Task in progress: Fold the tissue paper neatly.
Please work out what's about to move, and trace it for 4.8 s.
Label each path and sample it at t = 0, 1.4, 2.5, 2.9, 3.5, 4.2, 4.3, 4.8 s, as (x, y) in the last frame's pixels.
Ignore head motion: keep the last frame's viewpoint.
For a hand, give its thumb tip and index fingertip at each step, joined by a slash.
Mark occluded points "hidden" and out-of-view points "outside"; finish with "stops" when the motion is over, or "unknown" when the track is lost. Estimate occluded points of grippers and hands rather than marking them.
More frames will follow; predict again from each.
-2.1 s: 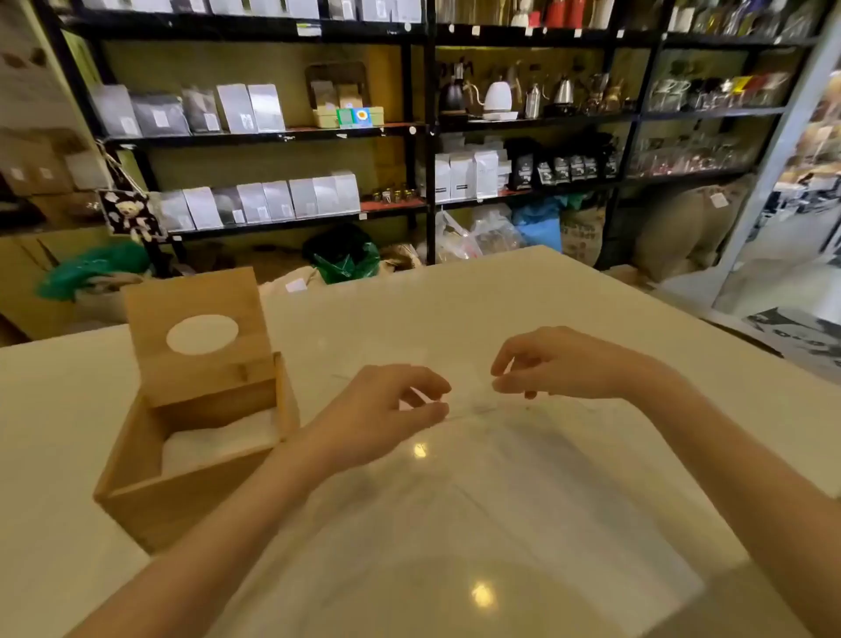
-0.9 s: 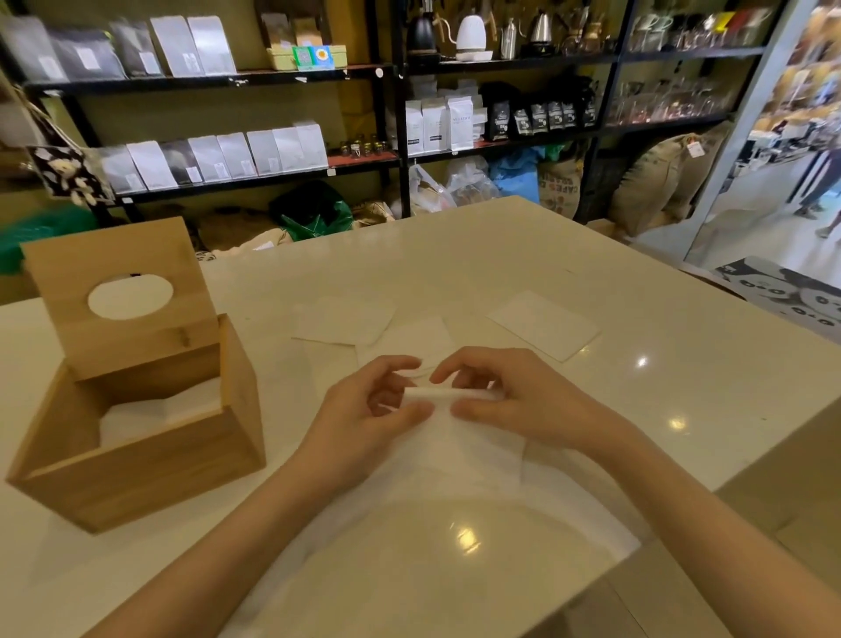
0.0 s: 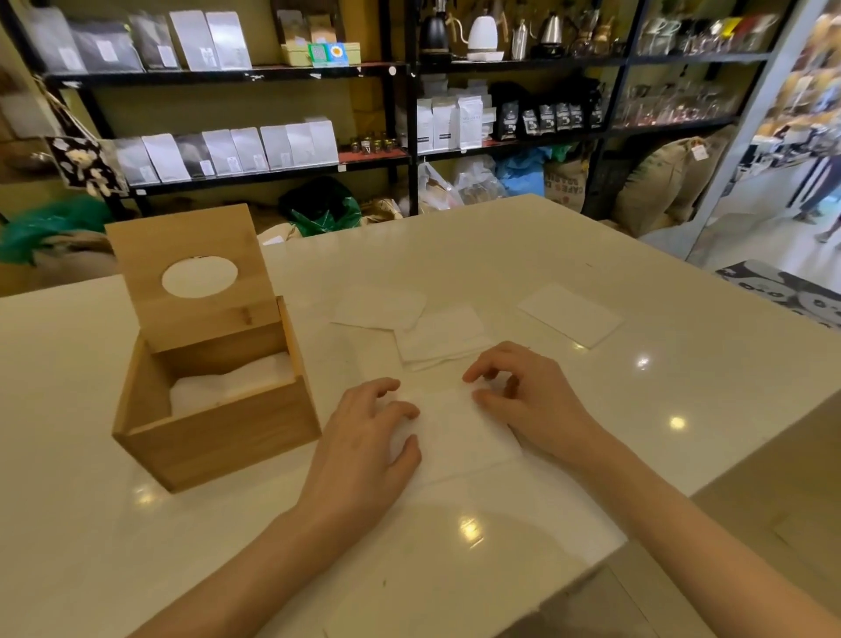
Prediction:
white tissue sheet: (572, 314) (572, 317) (464, 407) (456, 423) (459, 432) stops
layered white tissue sheet: (442, 335) (442, 335) (442, 335) (442, 335) (442, 335) (452, 340) (454, 339) (472, 299)
left hand: (420, 427)/(423, 398) (549, 277)/(548, 279) (405, 397)/(420, 400) (402, 402)/(413, 409) (426, 376)/(433, 356) (440, 322)/(432, 304) (446, 324)/(431, 305) (437, 284)/(435, 283)
right hand: (478, 393)/(465, 384) (597, 300)/(588, 293) (475, 356)/(469, 355) (471, 377)/(467, 375) (472, 345)/(453, 325) (472, 313)/(464, 309) (475, 309)/(467, 308) (499, 263)/(500, 256)

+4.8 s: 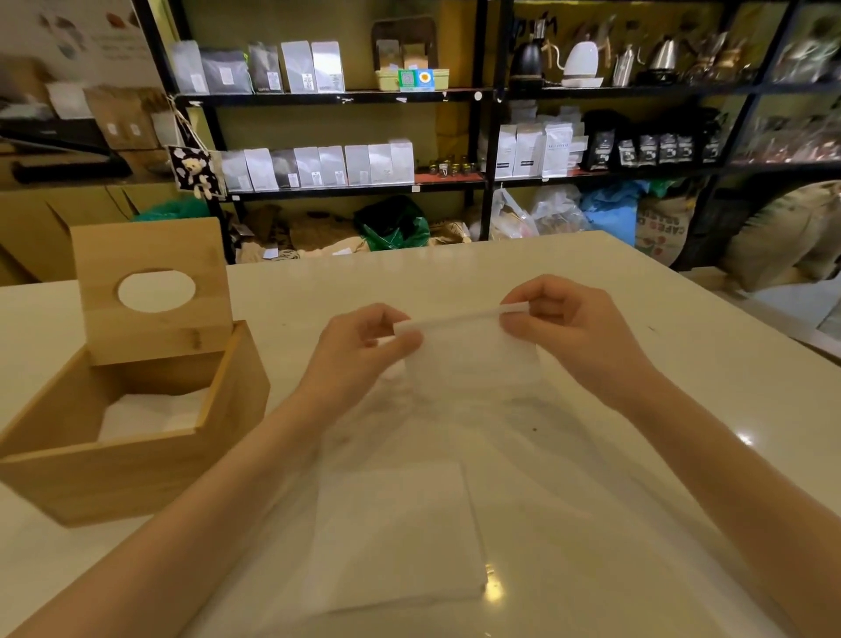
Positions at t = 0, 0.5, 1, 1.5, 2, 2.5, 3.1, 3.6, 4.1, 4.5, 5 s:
layered white tissue sheet: (469, 355) (417, 504) (395, 515) (401, 515) (397, 530) (397, 530) (397, 530) (397, 530) (397, 530) (397, 530) hidden
white tissue sheet: (366, 351) (366, 351) (366, 351) (366, 351) (366, 351) (392, 352) (399, 356) (415, 285) (403, 432) (391, 539) (392, 528)
left hand: (421, 332)/(420, 331) (370, 443)/(382, 448) (338, 492)/(347, 492) (341, 494)/(339, 488) (367, 401)/(389, 388) (361, 317)/(362, 300) (369, 328)/(379, 314) (366, 249)/(367, 241) (347, 396)/(349, 376) (336, 493)/(340, 484) (331, 487)/(338, 481)
right hand: (500, 318)/(499, 310) (457, 427)/(444, 437) (437, 491)/(435, 495) (437, 486)/(431, 475) (426, 426)/(437, 405) (415, 332)/(424, 327) (428, 340)/(420, 336) (455, 247)/(447, 243) (471, 410)/(449, 400) (446, 489)/(442, 478) (444, 469)/(437, 458)

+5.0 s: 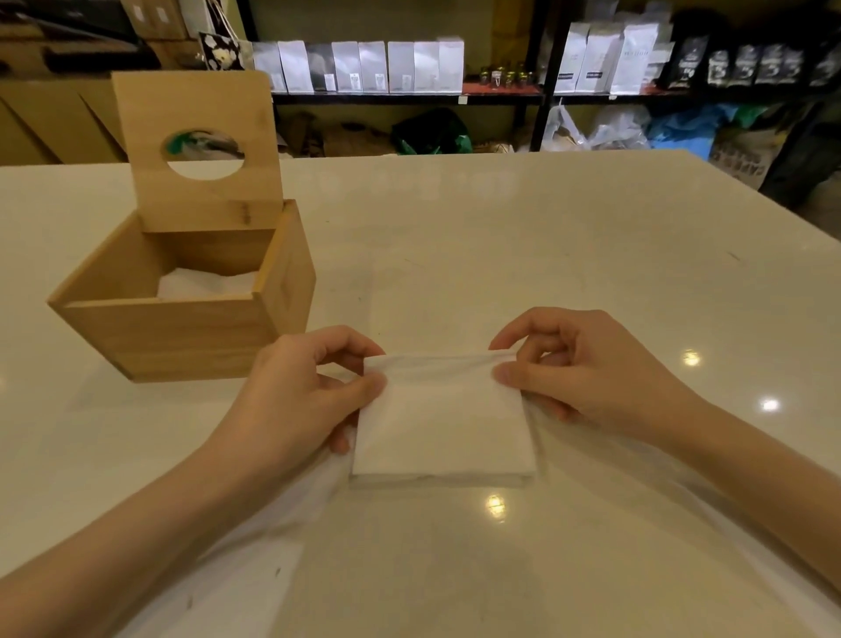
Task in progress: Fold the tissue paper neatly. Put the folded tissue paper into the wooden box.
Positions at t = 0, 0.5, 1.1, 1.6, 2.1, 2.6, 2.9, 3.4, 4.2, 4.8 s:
white tissue sheet: (443, 414) (447, 422) (449, 435) (408, 389) (76, 223) (190, 267) (213, 287) (193, 281) stops
left hand: (382, 372)/(391, 366) (393, 386)/(399, 346) (415, 405)/(410, 388) (357, 357)/(366, 358) outside/(50, 172) (163, 232)/(148, 232) (168, 246)/(162, 258) (168, 222)/(190, 238) (137, 196)/(193, 284) (151, 199)/(184, 238)
right hand: (498, 367)/(493, 355) (498, 365)/(463, 324) (492, 404)/(478, 391) (455, 340)/(453, 350) (167, 189)/(212, 220) (235, 226)/(240, 237) (265, 234)/(280, 253) (236, 223)/(258, 241) (196, 218)/(239, 290) (174, 180)/(217, 238)

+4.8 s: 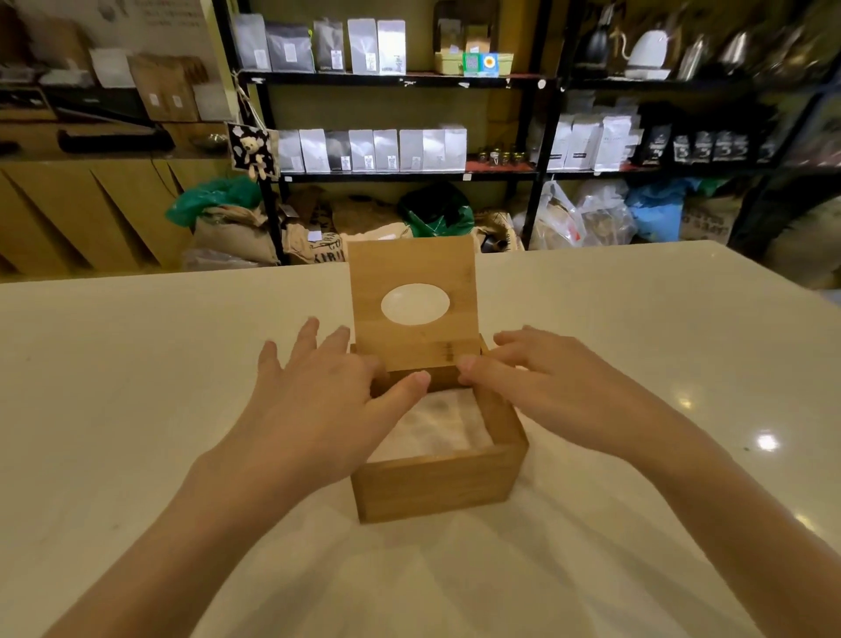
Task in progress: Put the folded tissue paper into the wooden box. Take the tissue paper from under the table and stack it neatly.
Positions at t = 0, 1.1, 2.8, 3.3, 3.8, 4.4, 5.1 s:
left hand: (431, 364)/(402, 378) outside unknown
right hand: (455, 349)/(454, 384) outside (509, 620)/(504, 577) (514, 626)/(510, 581) (530, 632)/(523, 596) outside outside

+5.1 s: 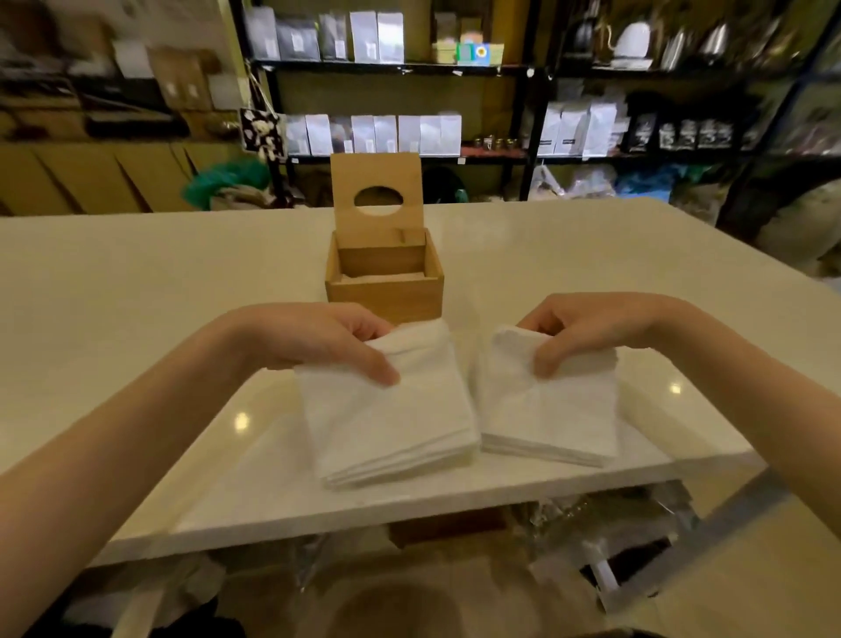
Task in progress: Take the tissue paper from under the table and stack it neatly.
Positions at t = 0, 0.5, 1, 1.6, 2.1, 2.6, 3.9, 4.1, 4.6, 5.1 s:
stack of white tissues: (390, 405) (386, 378) (393, 387) (393, 387) (393, 387) (393, 387) (393, 387) (393, 387) (386, 415) (386, 403)
stack of white tissues: (548, 399) (505, 361) (506, 352) (508, 364) (511, 358) (506, 271) (391, 357) (391, 361) (389, 369) (391, 361)
left hand: (400, 377)/(418, 377) (402, 362)/(412, 345) (497, 326)/(509, 279) (505, 368)/(498, 334) (507, 362)/(500, 340) (467, 260)/(477, 259) (348, 351)/(345, 348) (354, 370)/(364, 331) (366, 383)/(364, 356) (359, 381)/(360, 324)
right hand: (533, 374)/(512, 377) (489, 354)/(485, 352) (515, 314)/(503, 269) (509, 373)/(496, 336) (516, 350)/(517, 341) (542, 262)/(519, 239) (420, 342)/(425, 343) (416, 360)/(411, 331) (410, 373)/(405, 335) (419, 370)/(423, 331)

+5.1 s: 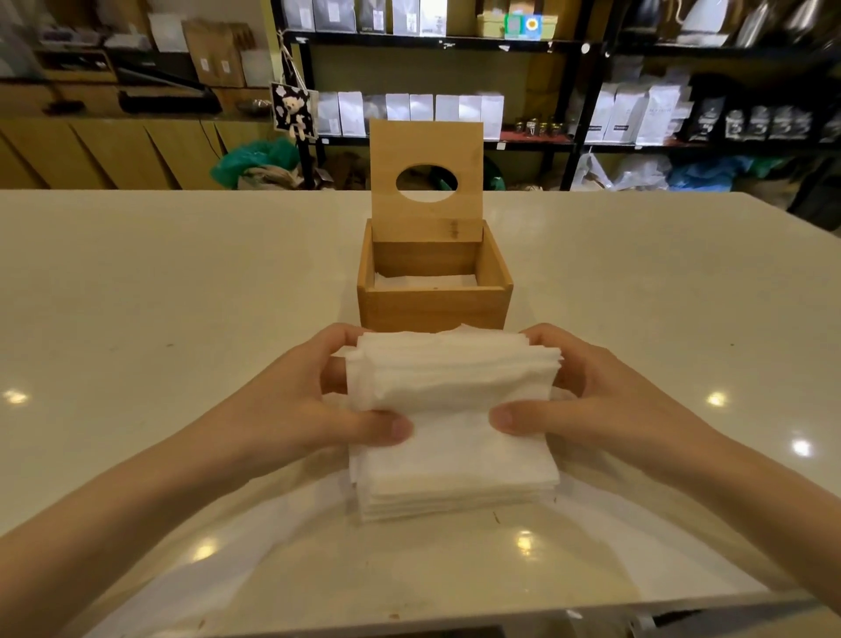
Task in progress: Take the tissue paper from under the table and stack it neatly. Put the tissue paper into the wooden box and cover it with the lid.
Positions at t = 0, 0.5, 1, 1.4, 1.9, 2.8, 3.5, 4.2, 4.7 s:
stack of white tissues: (455, 500) (493, 273) (434, 249) (430, 263) (431, 271) hidden hidden hidden hidden
stack of white tissues: (453, 414) (477, 238) (433, 217) (431, 244) (434, 261) (432, 259) (432, 259) (428, 274) (433, 279)
left hand: (406, 442)/(405, 350) (417, 255)/(419, 226) (399, 205)/(399, 214) (397, 232)/(383, 215) (398, 252)/(389, 243) (414, 239)/(399, 212) (422, 252)/(417, 237) (401, 285)/(391, 251) (444, 261)/(415, 251)
right hand: (488, 424)/(490, 363) (551, 257)/(510, 210) (469, 212)/(468, 211) (452, 237)/(449, 243) (461, 246)/(464, 235) (459, 246)/(469, 222) (467, 225)/(462, 229) (460, 290)/(442, 255) (428, 237)/(440, 250)

